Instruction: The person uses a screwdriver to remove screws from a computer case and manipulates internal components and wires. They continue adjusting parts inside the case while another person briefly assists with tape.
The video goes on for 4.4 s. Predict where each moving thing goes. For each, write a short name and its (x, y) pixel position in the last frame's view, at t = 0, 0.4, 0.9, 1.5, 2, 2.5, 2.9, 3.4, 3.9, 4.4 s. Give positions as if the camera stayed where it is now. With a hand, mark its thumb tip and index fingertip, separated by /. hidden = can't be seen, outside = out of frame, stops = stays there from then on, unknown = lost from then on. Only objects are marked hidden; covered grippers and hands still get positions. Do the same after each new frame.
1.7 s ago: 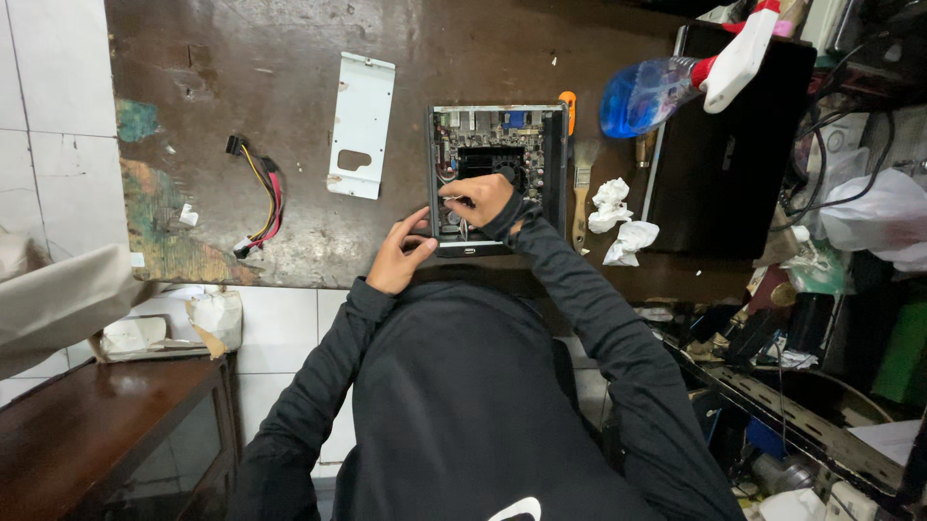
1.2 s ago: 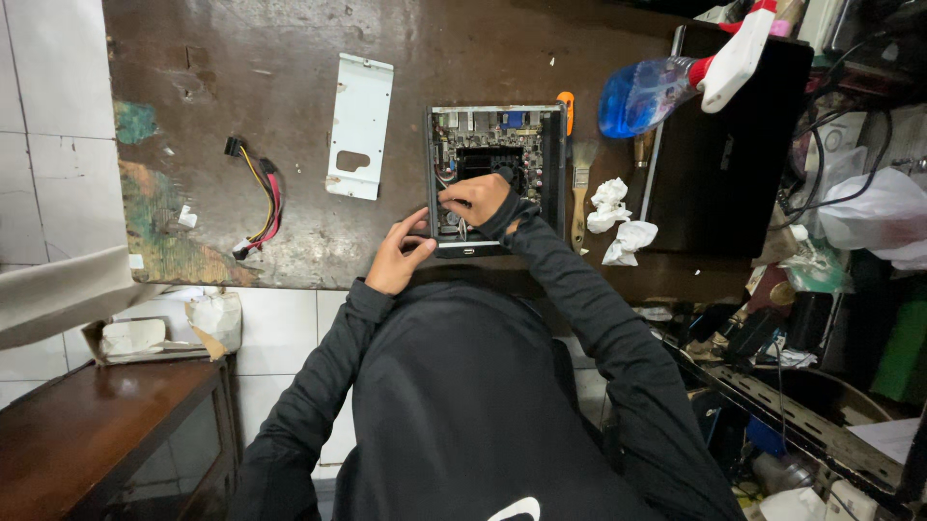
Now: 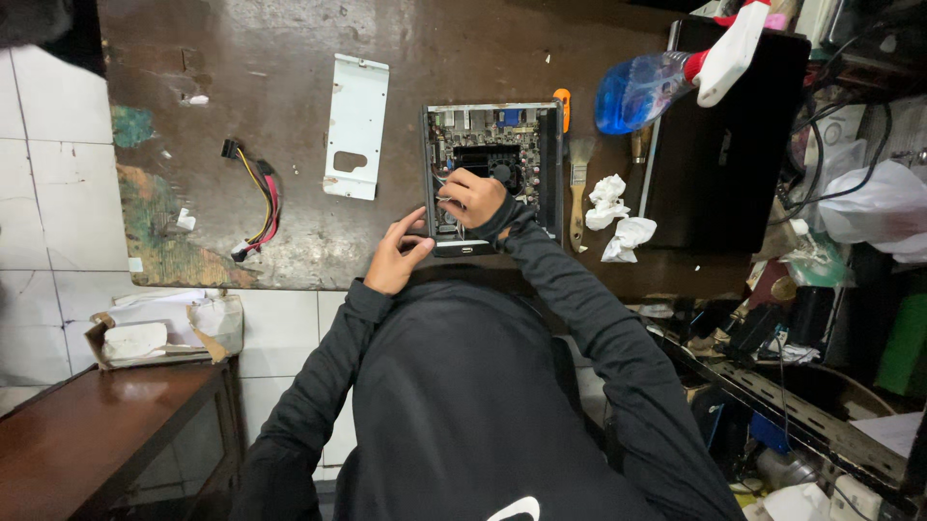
left hand: (430, 241)/(420, 210) (431, 243)/(421, 210) (431, 242)/(421, 208) (413, 216)/(409, 196) stops

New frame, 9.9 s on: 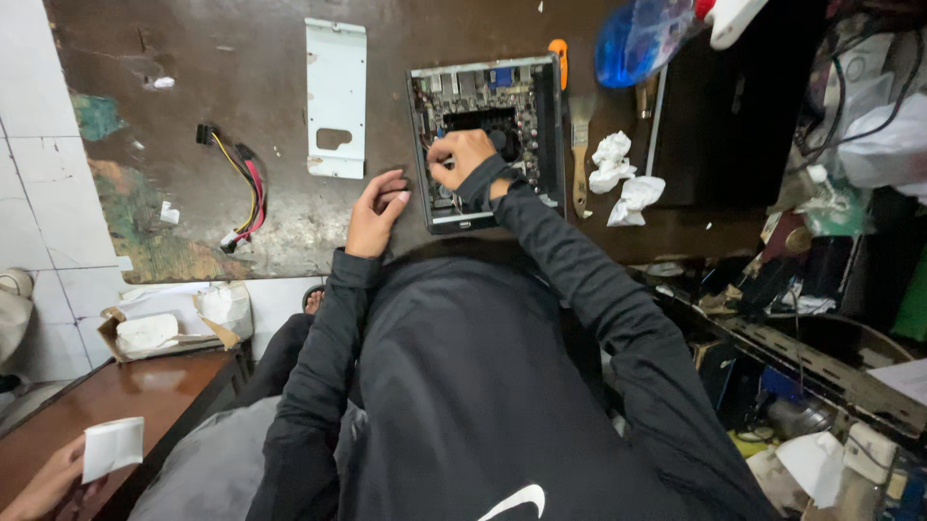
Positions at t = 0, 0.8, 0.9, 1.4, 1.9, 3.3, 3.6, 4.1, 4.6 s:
left hand: (407, 195)/(400, 170) (405, 192)/(401, 171) (404, 193)/(400, 172) (401, 192)/(398, 172) (435, 177)/(438, 160) (438, 184)/(438, 173) stops
right hand: (429, 167)/(430, 163) (434, 163)/(428, 160) (436, 164)/(428, 161) (439, 157)/(426, 159) (456, 169)/(450, 161) (450, 194)/(448, 175) (451, 193)/(450, 177) (445, 184)/(444, 180) (447, 183)/(445, 180)

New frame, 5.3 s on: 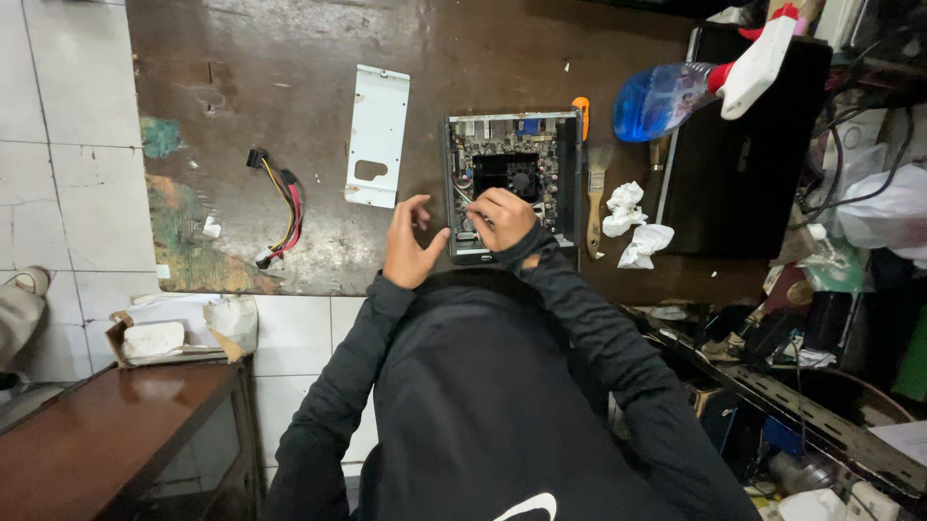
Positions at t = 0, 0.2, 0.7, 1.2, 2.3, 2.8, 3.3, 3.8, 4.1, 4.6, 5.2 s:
thin white front-panel wires with connector: (475, 216) (467, 210) (465, 205) (463, 207) (457, 206) (457, 202) (458, 201) (456, 202) (456, 200) (460, 201) (472, 202)
left hand: (445, 229)/(428, 200) (443, 238)/(428, 217) (444, 239)/(431, 218) (445, 239)/(432, 218) (444, 238)/(430, 215) (444, 240)/(431, 217) (443, 236)/(432, 213) (443, 235)/(435, 212) (442, 233)/(435, 210) (444, 236)/(435, 216) (438, 239)/(430, 221)

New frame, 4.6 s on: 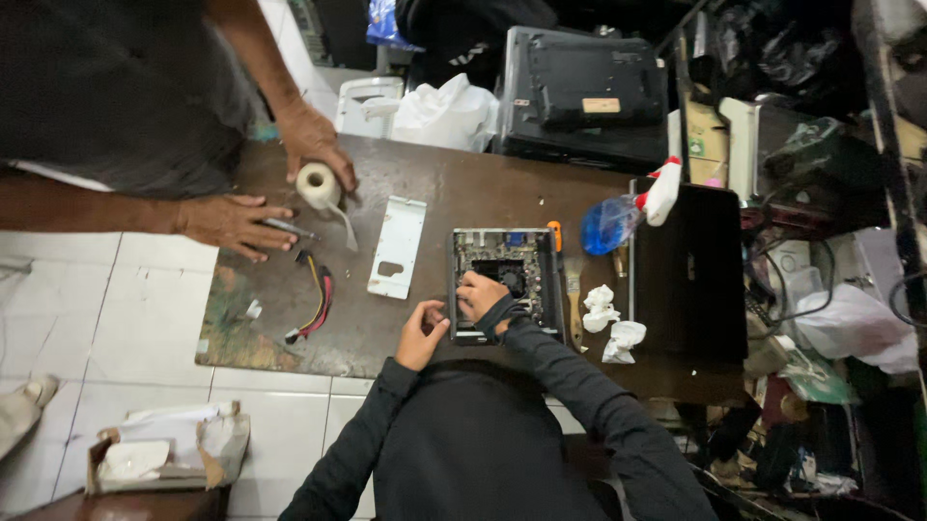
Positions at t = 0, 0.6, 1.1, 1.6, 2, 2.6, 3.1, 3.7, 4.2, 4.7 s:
left hand: (448, 322)/(442, 305) (443, 323)/(437, 308) (442, 323)/(437, 307) (442, 325)/(437, 309) (441, 326)/(436, 311) (443, 327)/(438, 311) (443, 326)/(438, 311) (444, 303)/(442, 291) stops

